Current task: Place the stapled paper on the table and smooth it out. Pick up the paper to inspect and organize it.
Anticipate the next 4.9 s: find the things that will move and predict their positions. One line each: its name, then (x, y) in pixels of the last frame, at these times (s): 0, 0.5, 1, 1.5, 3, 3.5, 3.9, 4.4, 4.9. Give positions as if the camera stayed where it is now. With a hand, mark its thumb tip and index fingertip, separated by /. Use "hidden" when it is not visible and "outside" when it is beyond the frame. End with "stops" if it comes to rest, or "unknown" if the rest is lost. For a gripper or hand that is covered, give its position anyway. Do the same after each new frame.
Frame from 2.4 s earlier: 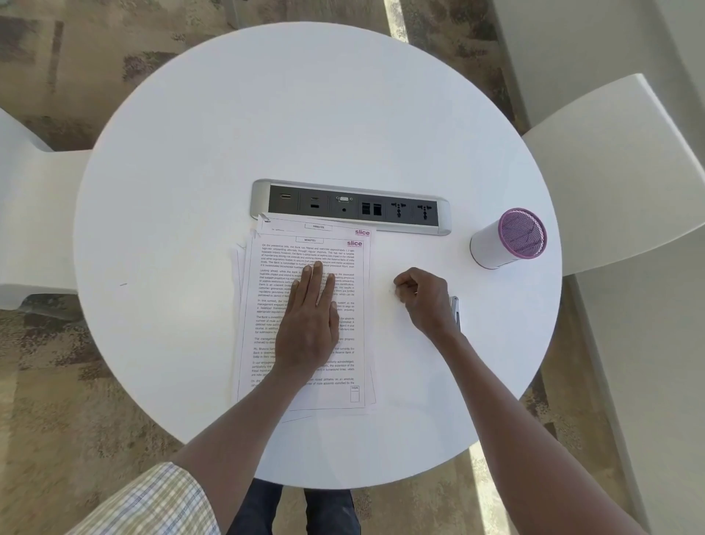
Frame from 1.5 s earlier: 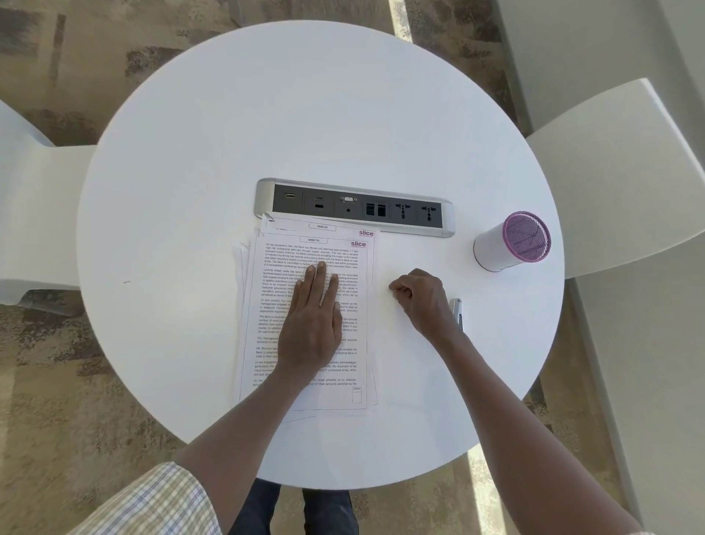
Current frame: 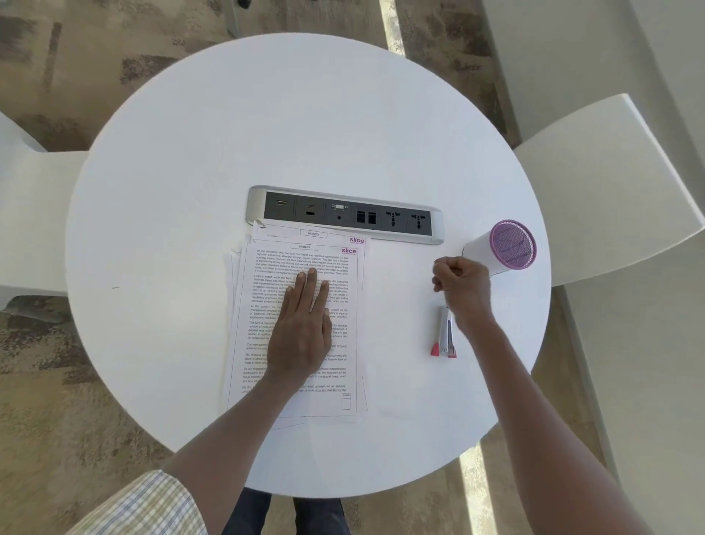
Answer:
stack of printed papers: (297, 323) (297, 323) (297, 323) (297, 323) (304, 321) (341, 255) (366, 246) (364, 266) (360, 280)
left hand: (322, 312)/(321, 283) (322, 312)/(320, 283) (320, 312)/(321, 283) (320, 310)/(321, 282) (265, 293)/(261, 291) (281, 239)/(278, 230) (297, 245)/(288, 238) (293, 248)/(287, 222) (303, 266)/(290, 237)
right hand: (438, 273)/(433, 273) (514, 251)/(505, 257) (523, 261)/(512, 259) (421, 283)/(419, 283) (334, 323)/(376, 297) (384, 268)/(394, 248) (410, 270)/(423, 250) (416, 273)/(423, 257) (406, 285)/(419, 260)

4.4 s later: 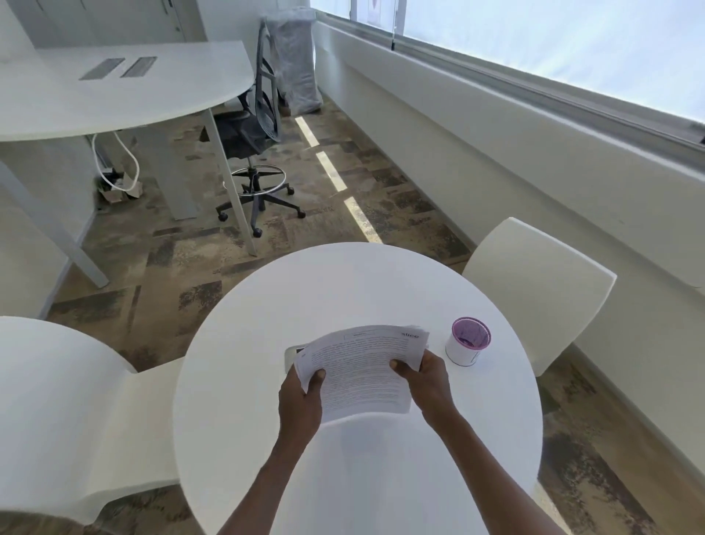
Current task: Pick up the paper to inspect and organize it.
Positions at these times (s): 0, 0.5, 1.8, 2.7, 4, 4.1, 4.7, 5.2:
stack of printed papers: (361, 371) (361, 379) (355, 337) (363, 363) (341, 377) (342, 379) (347, 394) (361, 404)
left hand: (318, 371)/(312, 358) (326, 379)/(315, 365) (312, 362)/(311, 353) (310, 377)/(309, 375) (307, 417)/(310, 418) (313, 419)/(313, 421) (335, 444)/(331, 446) (379, 454)/(373, 460)
right hand: (393, 365)/(393, 355) (388, 374)/(390, 357) (420, 352)/(420, 337) (420, 360)/(419, 362) (419, 363)/(435, 373) (406, 387)/(420, 412) (389, 457)/(389, 452) (396, 450)/(396, 457)

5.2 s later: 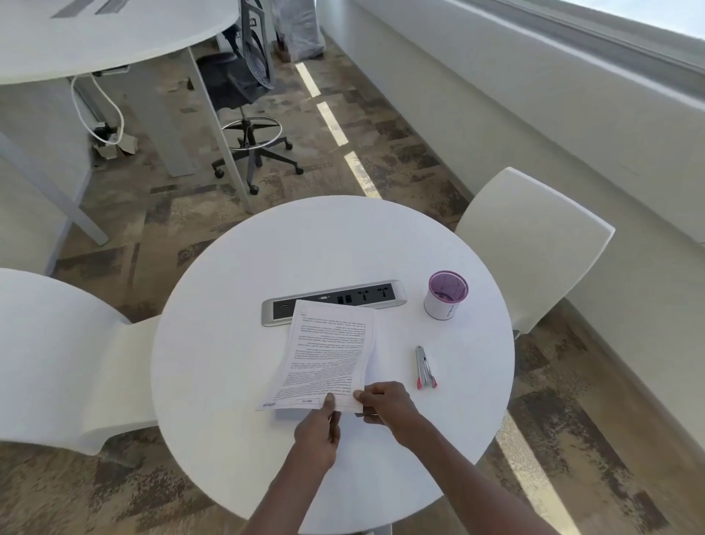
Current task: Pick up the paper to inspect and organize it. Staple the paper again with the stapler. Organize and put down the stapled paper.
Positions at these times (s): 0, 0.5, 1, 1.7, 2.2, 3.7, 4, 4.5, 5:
stack of printed papers: (326, 353) (320, 344) (322, 335) (322, 329) (329, 333) (329, 326) (325, 322) (320, 311) (326, 303)
small silver and red stapler: (424, 367) (423, 364) (419, 366) (404, 368) (384, 370) (404, 365) (426, 355) (436, 352) (436, 358)
left hand: (339, 399)/(334, 404) (336, 378)/(329, 386) (339, 366)/(333, 370) (341, 347)/(334, 352) (342, 348)/(336, 350) (331, 343)/(330, 341) (320, 335)/(319, 329) (302, 308)/(308, 303) (310, 291)/(318, 292)
right hand: (356, 396)/(357, 402) (410, 384)/(441, 378) (417, 378)/(426, 375) (401, 331)/(390, 341) (370, 342)/(365, 349) (393, 364)/(394, 353) (424, 359)/(431, 365) (434, 357)/(442, 354) (417, 321)/(429, 315)

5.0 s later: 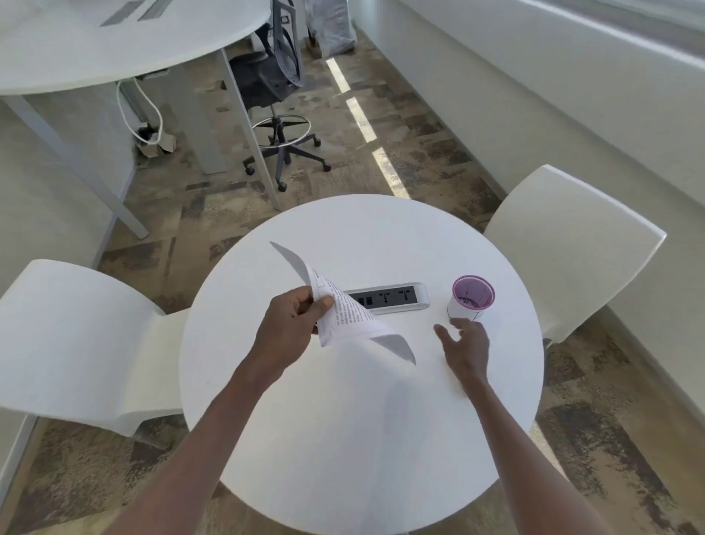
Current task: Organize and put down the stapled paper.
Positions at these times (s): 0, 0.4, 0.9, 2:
stack of printed papers: (344, 311) (342, 329) (322, 295) (360, 378)
left hand: (328, 298)/(336, 299) (313, 293)/(327, 288) (271, 228)/(268, 224) (318, 379)/(317, 382)
right hand: (437, 330)/(451, 324) (374, 309)/(396, 259) (367, 323)/(363, 304) (403, 394)/(400, 388)

